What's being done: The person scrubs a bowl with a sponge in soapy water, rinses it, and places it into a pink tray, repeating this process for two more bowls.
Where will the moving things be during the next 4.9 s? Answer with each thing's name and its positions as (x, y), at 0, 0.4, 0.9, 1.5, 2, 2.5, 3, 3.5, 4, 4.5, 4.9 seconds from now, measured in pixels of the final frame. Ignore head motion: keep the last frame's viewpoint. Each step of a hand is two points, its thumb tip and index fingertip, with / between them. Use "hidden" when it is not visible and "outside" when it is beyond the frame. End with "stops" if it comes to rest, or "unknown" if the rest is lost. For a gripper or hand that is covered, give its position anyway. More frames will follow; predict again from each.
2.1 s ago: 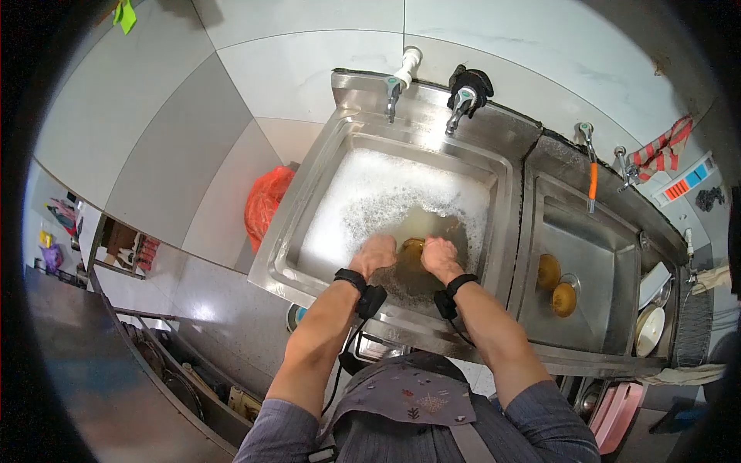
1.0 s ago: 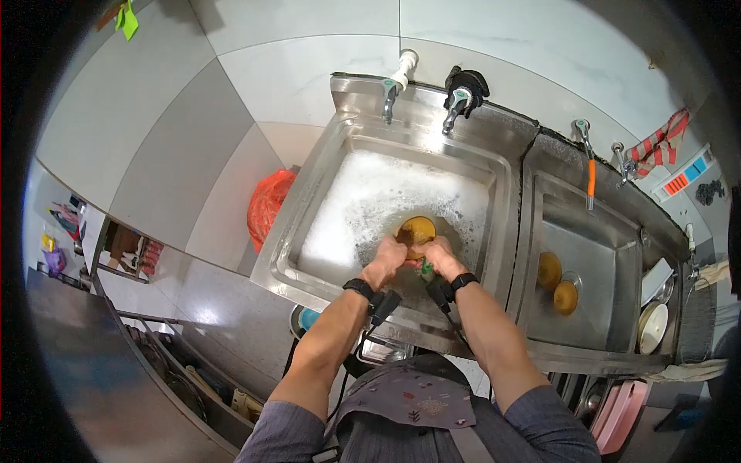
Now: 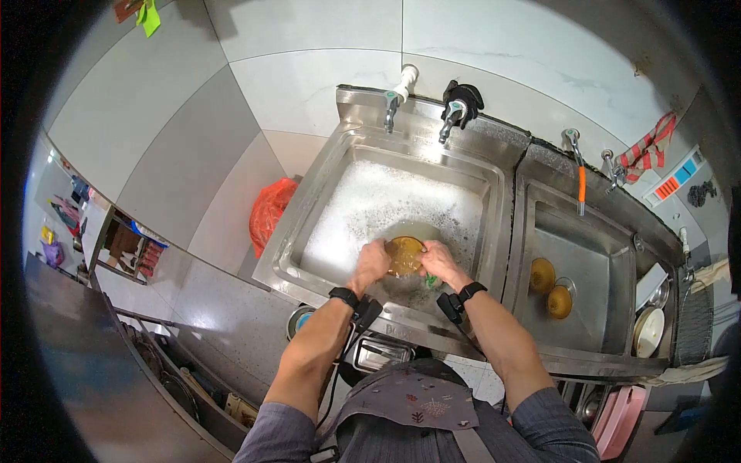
amber bowl: (404, 255) (406, 235) (420, 229) (466, 228) (560, 265) stops
green scrubbing sponge cloth: (431, 279) (425, 274) (420, 267) (411, 262) (411, 260) (407, 257) (356, 257) (348, 254) (328, 247) (328, 236) (377, 261)
left hand: (386, 251)/(385, 245) (382, 243)/(390, 223) (415, 249)/(409, 240) (423, 250)/(417, 248) (420, 251)/(414, 252) (420, 247)/(406, 248) (373, 244)/(356, 246) (360, 240)/(350, 249) (333, 233)/(328, 245) (330, 236)/(326, 229) (388, 235)/(381, 252)
right hand: (419, 256)/(420, 256) (421, 244)/(422, 226) (424, 228)/(418, 230) (480, 226)/(477, 209) (575, 268)/(575, 262) (544, 225)/(548, 218) (416, 266)/(426, 263) (383, 276)/(385, 277) (390, 272)/(389, 272) (370, 251)/(366, 245) (413, 243)/(416, 250)

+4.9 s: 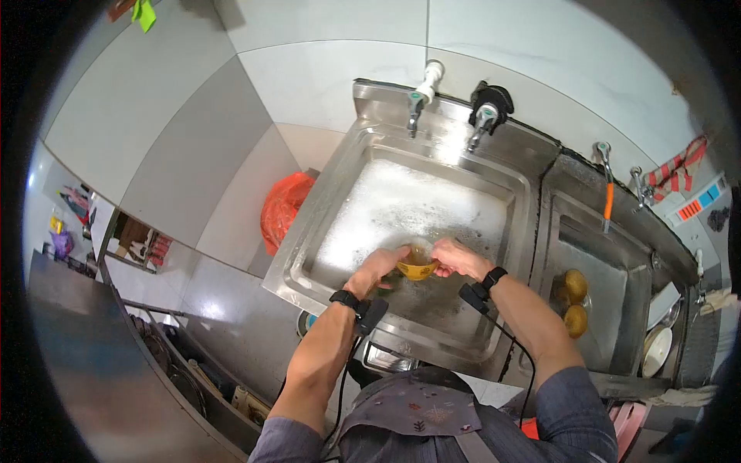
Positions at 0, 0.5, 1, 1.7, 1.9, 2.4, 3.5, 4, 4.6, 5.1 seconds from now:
amber bowl: (417, 264) (417, 235) (406, 252) (410, 252) (410, 247) (409, 244) (416, 251) stops
green scrubbing sponge cloth: (394, 275) (421, 275) (449, 247) (420, 263) (419, 275) (420, 269) (423, 255) (421, 253) (422, 267) (420, 269)
left hand: (406, 248)/(399, 264) (408, 243)/(413, 248) (392, 254)/(389, 255) (398, 256)/(392, 248) (400, 254)/(393, 242) (402, 254)/(396, 240) (412, 260)/(410, 246) (413, 261)/(410, 249) (408, 257)/(401, 240) (408, 259)/(404, 245)
right hand: (432, 257)/(435, 264) (422, 270)/(418, 268) (449, 241)/(454, 236) (418, 257)/(423, 263) (412, 264)/(413, 276) (414, 258)/(417, 272) (425, 261)/(433, 263) (426, 257)/(436, 255) (412, 262)/(418, 258) (419, 261)/(427, 255)

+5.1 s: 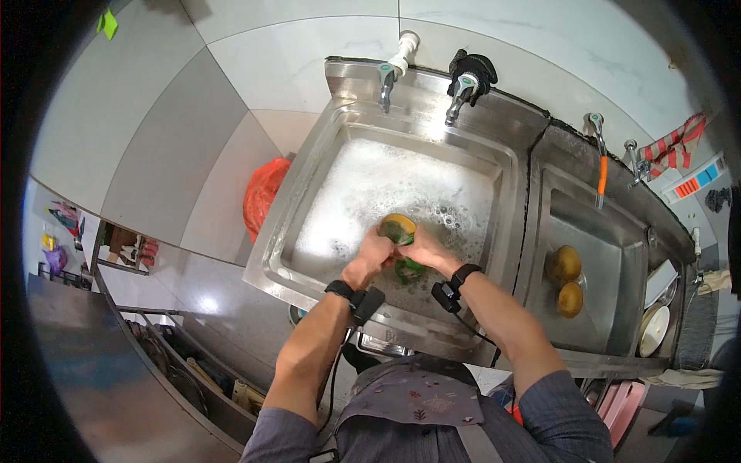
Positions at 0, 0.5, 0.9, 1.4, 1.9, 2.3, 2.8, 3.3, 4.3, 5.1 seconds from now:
amber bowl: (398, 230) (402, 234) (398, 229) (404, 233) (405, 233) (398, 248) (381, 219) (388, 221) (393, 212) hidden
green scrubbing sponge cloth: (404, 251) (406, 248) (405, 250) (405, 245) (408, 247) (409, 230) (406, 231) (394, 208) (412, 211) hidden
left hand: (389, 242)/(385, 226) (394, 247)/(394, 231) (388, 240)/(383, 224) (395, 244)/(395, 229) (389, 239)/(388, 230) (379, 255)/(375, 250) (377, 236)/(382, 233) (390, 233)/(398, 229) (393, 225)/(397, 232) (395, 268)/(391, 268)
right hand: (403, 242)/(411, 236) (412, 238)/(421, 238) (406, 245)/(409, 240) (405, 248)/(419, 230) (405, 244)/(413, 224) (405, 225)/(409, 217) (409, 221)/(406, 225) (392, 213)/(388, 202) (401, 218)/(411, 205) (432, 252)/(435, 256)

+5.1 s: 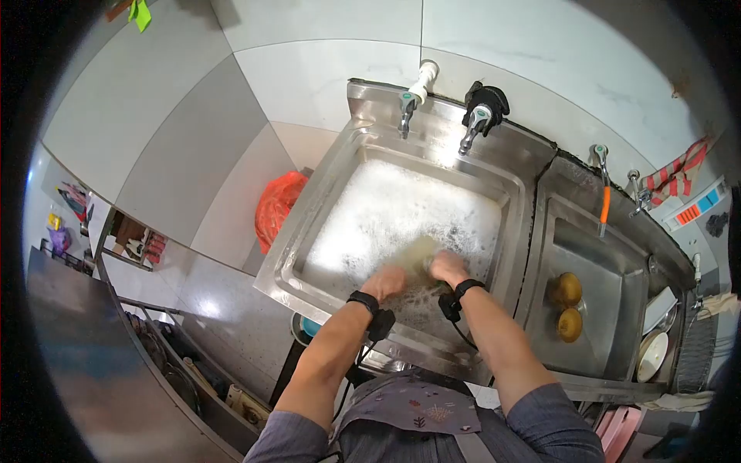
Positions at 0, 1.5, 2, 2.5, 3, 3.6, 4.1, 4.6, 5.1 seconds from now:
amber bowl: hidden (438, 241) (524, 255) (560, 308) (571, 353) (604, 317) (610, 308) (595, 301) (589, 301)
left hand: (402, 282)/(399, 283) (416, 251)/(416, 223) (503, 270)/(515, 232) (552, 316)/(556, 295) (567, 350)/(555, 346) (579, 329)/(568, 328) (604, 314)/(602, 300) (584, 302)/(587, 287) (588, 297)/(586, 289)
right hand: (439, 269)/(442, 273) (460, 249)/(462, 238) (533, 260)/(537, 246) (568, 312)/(560, 316) (579, 354)/(572, 347) (617, 315)/(616, 307) (619, 309)/(620, 295) (603, 305)/(599, 302) (598, 298)/(595, 301)

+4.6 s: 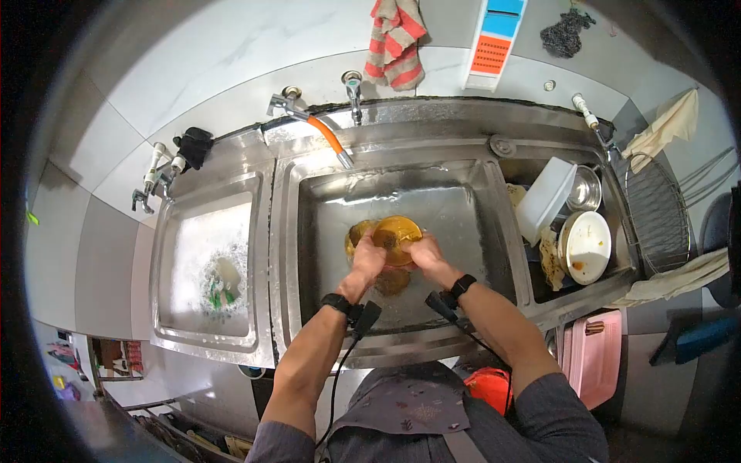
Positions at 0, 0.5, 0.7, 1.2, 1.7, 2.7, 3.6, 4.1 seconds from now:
amber bowl: (396, 240) (379, 246) (371, 238) (342, 254) (336, 264) (349, 239) (365, 267) (351, 273)
amber bowl: (393, 280) (393, 280) (393, 280) (378, 277) (418, 262) (386, 231) (372, 244) (353, 257)
left hand: (382, 248)/(382, 229) (369, 243)/(366, 234) (369, 250)/(362, 230) (326, 261)/(322, 240) (328, 265)/(325, 259) (343, 250)/(336, 235) (349, 242)/(367, 238) (335, 246)/(351, 241)
right hand: (404, 241)/(404, 238) (387, 237)/(395, 240) (391, 246)/(382, 240) (395, 275)/(393, 272) (426, 249)/(430, 248) (412, 229)/(399, 204) (397, 238)/(387, 233) (365, 243)/(370, 246)

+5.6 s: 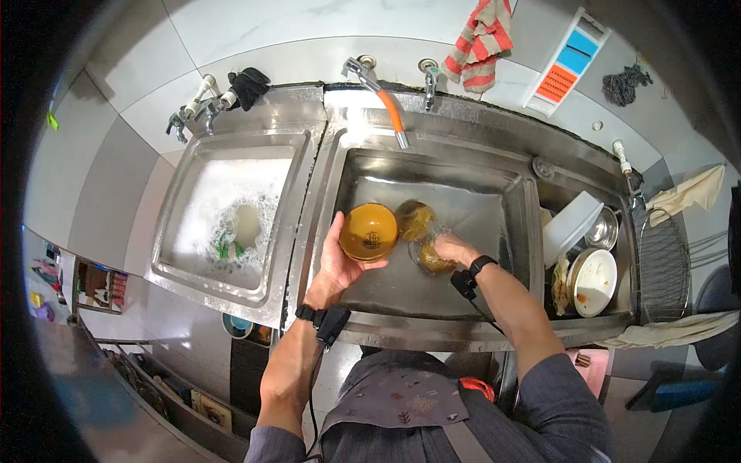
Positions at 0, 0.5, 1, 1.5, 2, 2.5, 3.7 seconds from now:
amber bowl: (437, 255) (430, 239) (426, 217) (379, 236) (366, 234) (328, 241) (380, 231)
amber bowl: (369, 247) (369, 248) (371, 253) (376, 261) (368, 261) hidden (379, 262)
amber bowl: (368, 231) (369, 233) (370, 237) (374, 252) (368, 253) hidden (380, 256)
amber bowl: (413, 219) (413, 219) (413, 219) (413, 219) (413, 219) (402, 195) (447, 223)
left hand: (340, 212)/(374, 215) (341, 213)/(378, 216) (342, 215)/(377, 220) (357, 221)/(384, 226) (337, 220)/(374, 221) (296, 230)/(333, 226) (346, 212)/(387, 219)
right hand: (438, 252)/(446, 249) (435, 206)/(426, 212) (441, 190)/(425, 195) (393, 221)/(400, 219) (410, 195)/(403, 199) (432, 198)/(434, 198) (459, 235)/(461, 229)

